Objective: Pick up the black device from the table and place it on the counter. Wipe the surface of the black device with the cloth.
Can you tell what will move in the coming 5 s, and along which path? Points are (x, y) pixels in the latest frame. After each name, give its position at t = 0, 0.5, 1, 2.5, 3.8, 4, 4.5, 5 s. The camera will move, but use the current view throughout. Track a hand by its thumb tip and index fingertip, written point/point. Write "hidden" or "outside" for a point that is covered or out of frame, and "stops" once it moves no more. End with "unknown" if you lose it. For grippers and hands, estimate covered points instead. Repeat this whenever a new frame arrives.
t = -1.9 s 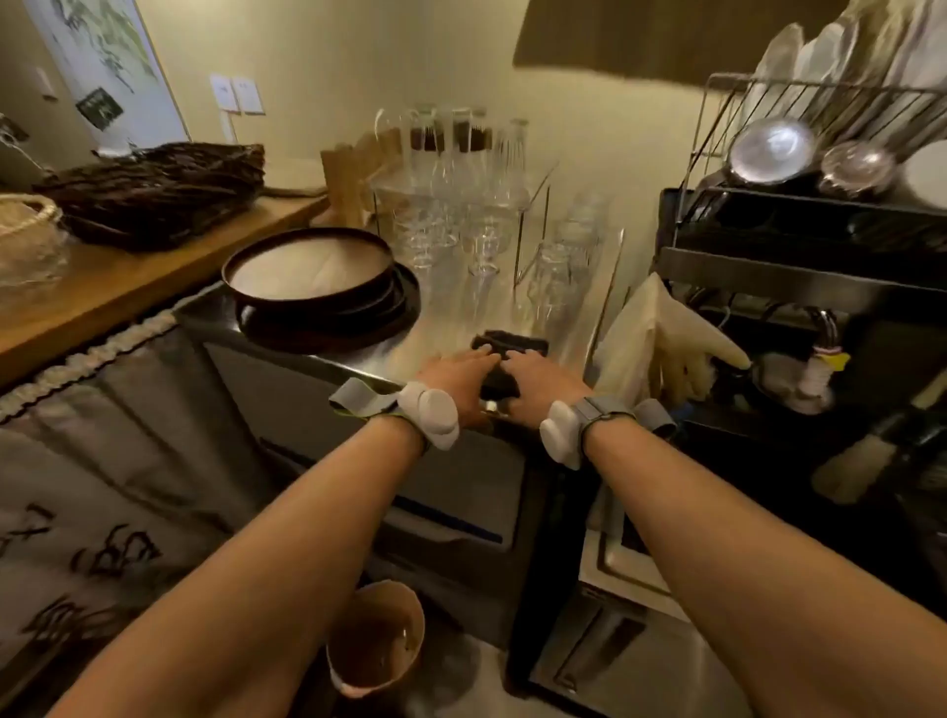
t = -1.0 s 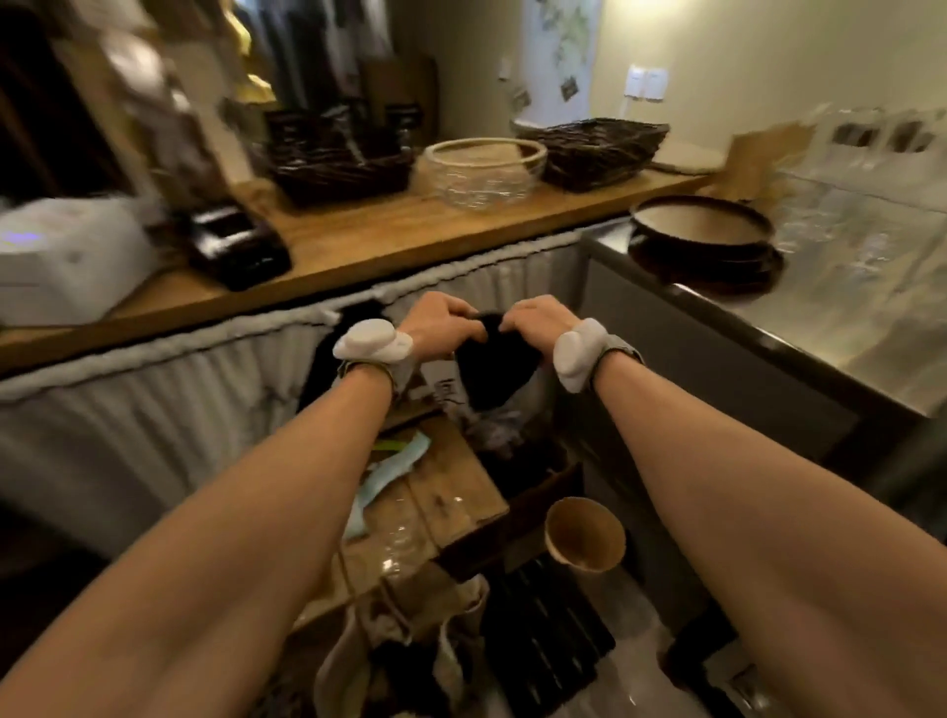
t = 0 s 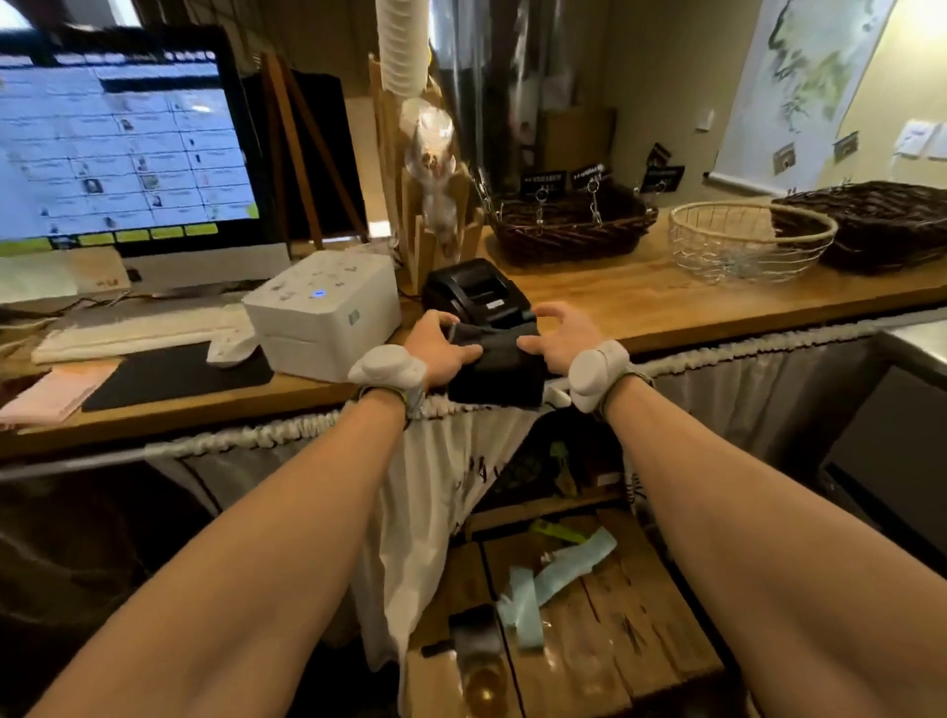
dark grey cloth: (496, 364) (462, 262) (465, 252) (450, 285) (451, 280) (454, 278) (452, 280) (460, 273)
left hand: (479, 344)/(454, 319) (443, 270)/(456, 249) (455, 245)/(450, 257) (447, 290)/(434, 299) (449, 286)/(431, 287) (452, 287)/(432, 293) (451, 287)/(429, 291) (452, 287)/(437, 295)
right hand: (517, 340)/(530, 311) (479, 269)/(474, 249) (464, 232)/(480, 245) (450, 268)/(453, 263) (448, 263)/(442, 271) (449, 261)/(444, 262) (452, 270)/(442, 266) (458, 273)/(445, 263)

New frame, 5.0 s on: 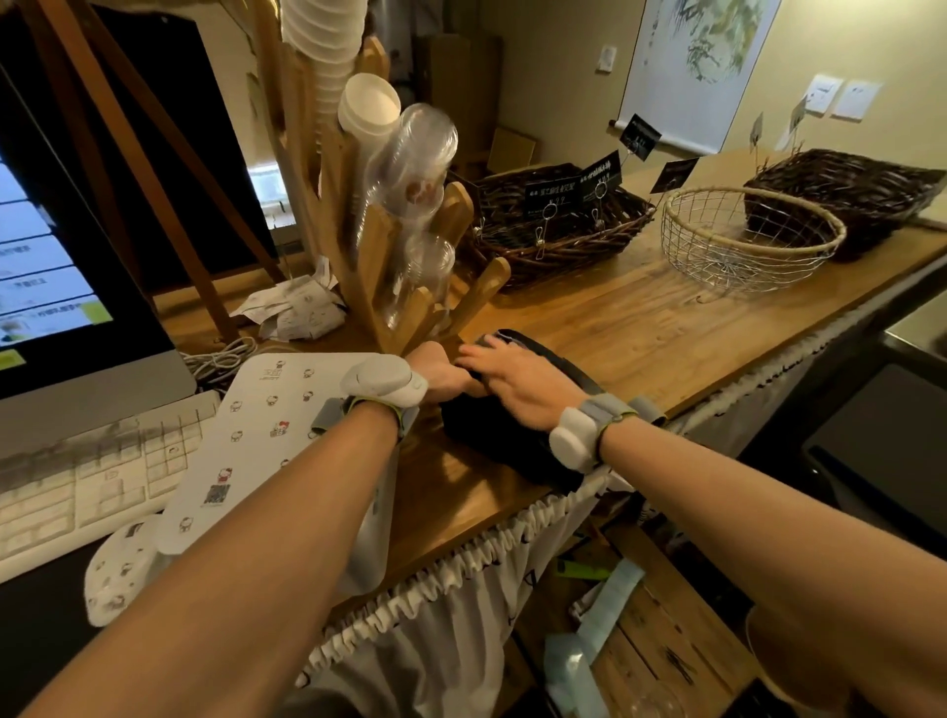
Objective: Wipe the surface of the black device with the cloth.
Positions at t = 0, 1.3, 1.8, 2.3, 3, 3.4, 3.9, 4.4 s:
dark grey cloth: (496, 364) (504, 361) (499, 360) (495, 359) (509, 344) (504, 340) (505, 337) (556, 360)
left hand: (488, 387)/(452, 388) (449, 366)/(448, 371) unknown

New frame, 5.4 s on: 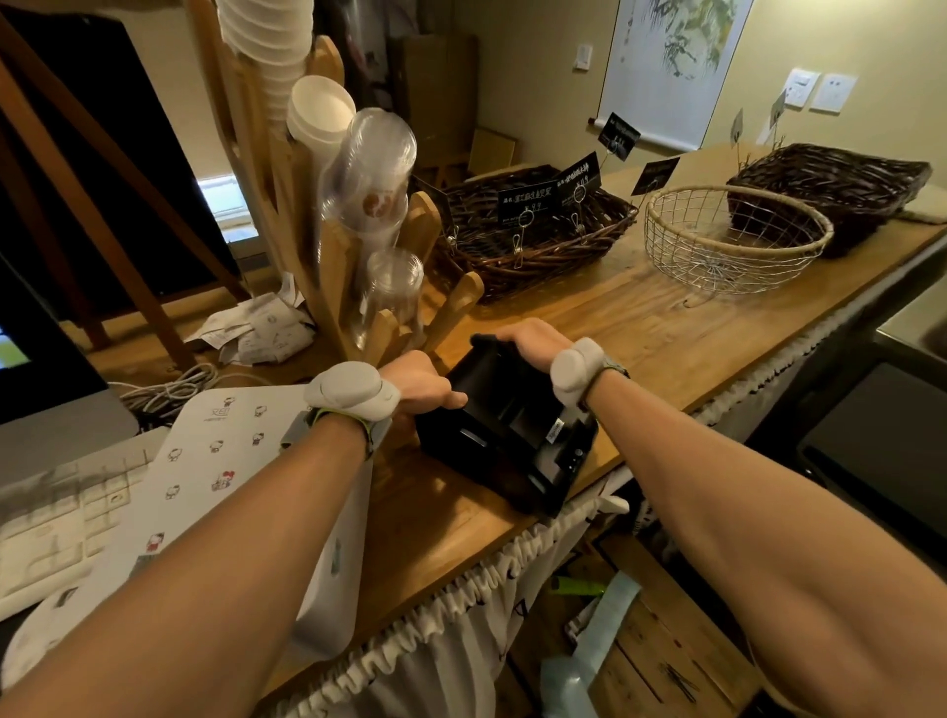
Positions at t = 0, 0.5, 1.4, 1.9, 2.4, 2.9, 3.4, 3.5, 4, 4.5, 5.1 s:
dark grey cloth: (500, 348) (494, 349) (524, 363) (520, 359) (530, 366) (539, 366) (547, 372) (542, 367) (566, 388) (566, 394) (536, 402)
right hand: (502, 341)/(493, 358) (499, 340)/(499, 346) (504, 340)/(492, 357) (497, 341)/(491, 353) (510, 344)/(501, 356) (526, 350)/(524, 356) (555, 358)/(546, 381) (533, 345)/(526, 369) (561, 376)/(545, 389) (569, 381)/(557, 405) (519, 437)/(521, 398)

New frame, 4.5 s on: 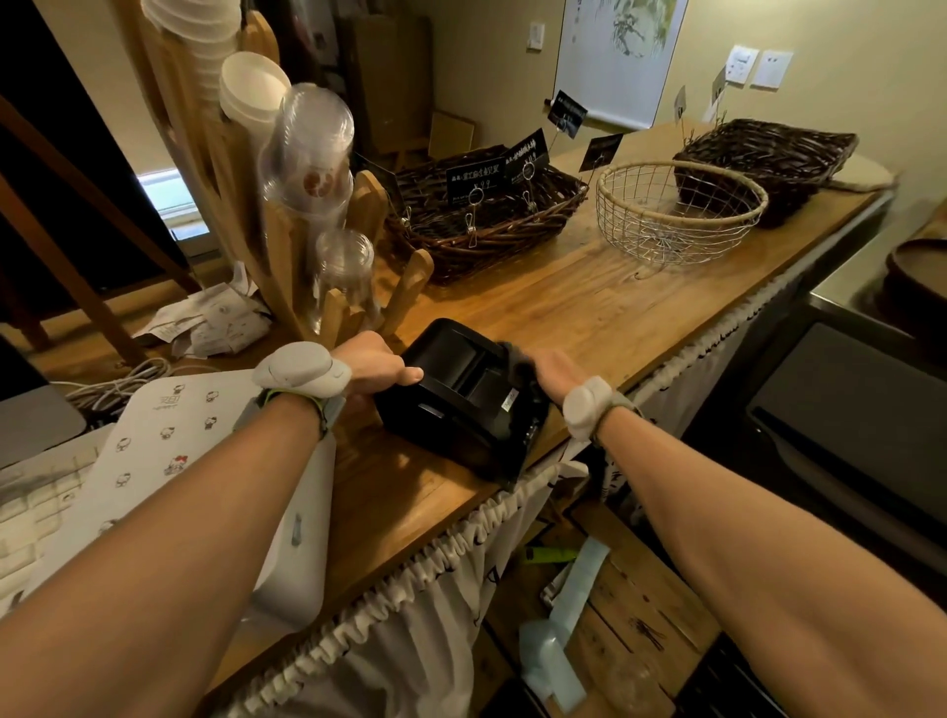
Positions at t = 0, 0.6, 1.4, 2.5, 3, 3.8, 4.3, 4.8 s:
dark grey cloth: (521, 364) (490, 372) (475, 381) (501, 388) (529, 389) (542, 390) (533, 385) (528, 399)
right hand: (523, 352)/(512, 376) (473, 406)/(477, 370) (463, 409)/(465, 364) (494, 411)/(494, 369) (499, 407)/(503, 368) (520, 382)/(538, 364) (506, 391)/(516, 360) (488, 412)/(487, 394)

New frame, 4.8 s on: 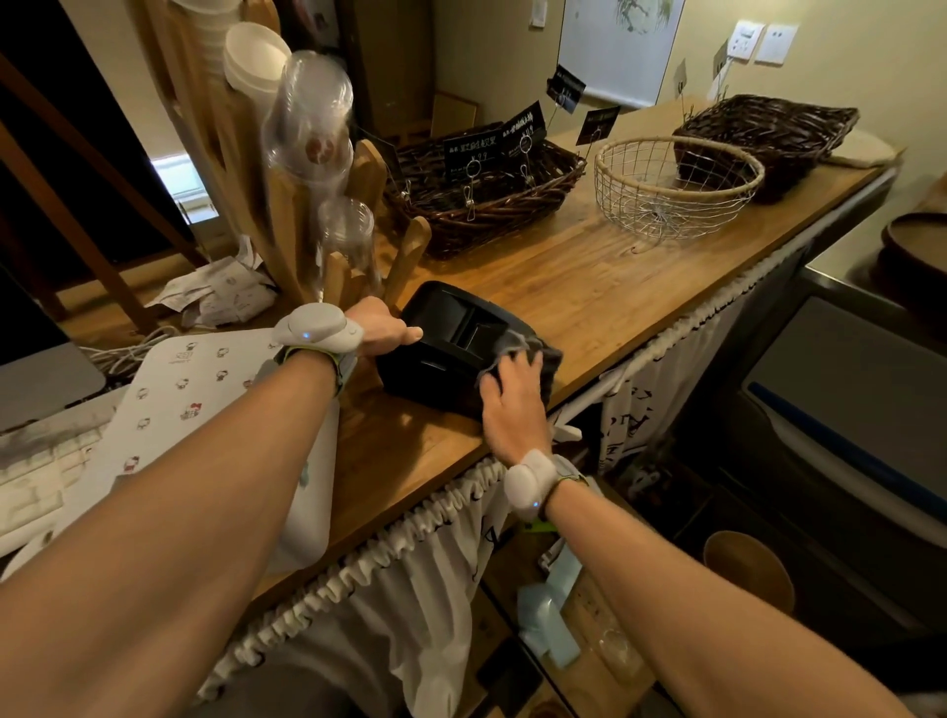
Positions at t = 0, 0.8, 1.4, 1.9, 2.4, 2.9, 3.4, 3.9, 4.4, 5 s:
dark grey cloth: (521, 360) (400, 340) (402, 333) (399, 362) (391, 358) (405, 344) (392, 355) (397, 326) (385, 340) (419, 352)
left hand: (418, 329)/(390, 335) (367, 280)/(381, 324) (376, 303)/(385, 327) (403, 291)/(414, 303) (396, 283)/(411, 300) stops
right hand: (483, 372)/(482, 356) (408, 354)/(384, 307) (412, 379)/(392, 369) (426, 397)/(405, 382) (416, 399)/(396, 387) (425, 384)/(405, 370) (408, 394)/(412, 393) (389, 364)/(381, 357) (398, 378)/(382, 357) (431, 411)/(421, 393)

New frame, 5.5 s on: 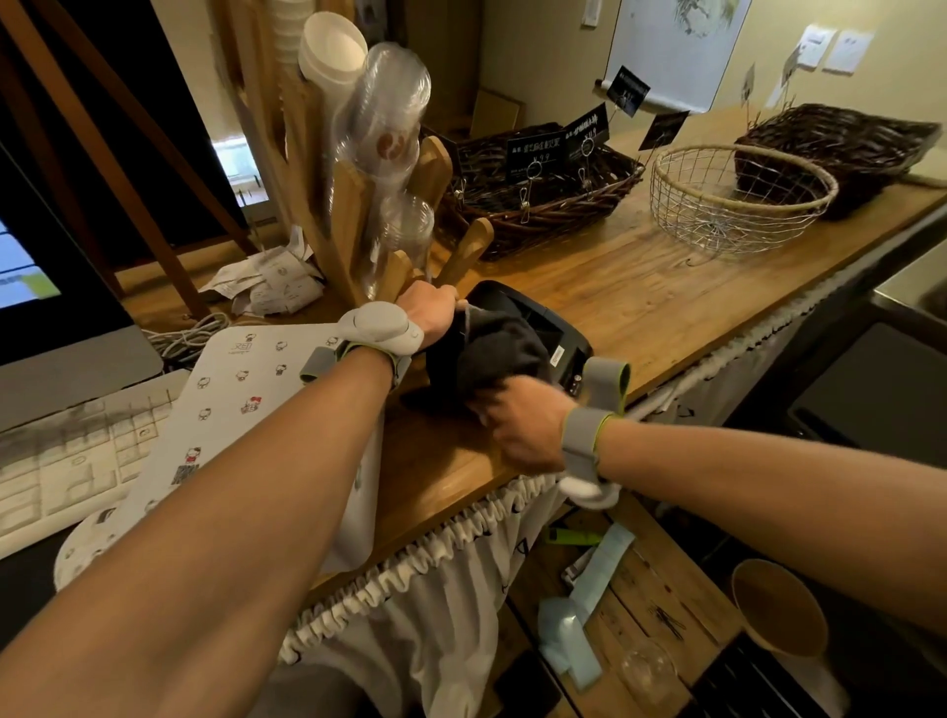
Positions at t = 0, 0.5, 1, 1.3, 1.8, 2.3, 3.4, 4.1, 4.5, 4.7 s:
dark grey cloth: (485, 355) (485, 336) (477, 327) (494, 339) (521, 356) (543, 356) (498, 316) (506, 311) (484, 323) (491, 329)
left hand: (448, 289)/(450, 309) (451, 294)/(449, 311) (446, 288)/(443, 309) (451, 291)/(451, 309) (455, 294)/(453, 309) (455, 296)/(455, 310) (432, 289)/(452, 303) (420, 293)/(422, 304) (419, 294)/(417, 306) (433, 296)/(430, 303)
right hand: (491, 429)/(478, 420) (473, 395)/(468, 382) (459, 383)/(434, 360) (477, 412)/(459, 390) (540, 458)/(518, 433) (531, 441)/(509, 420) (431, 335)/(445, 285) (433, 346)/(426, 311) (467, 297)/(470, 277) (471, 310)/(469, 274)

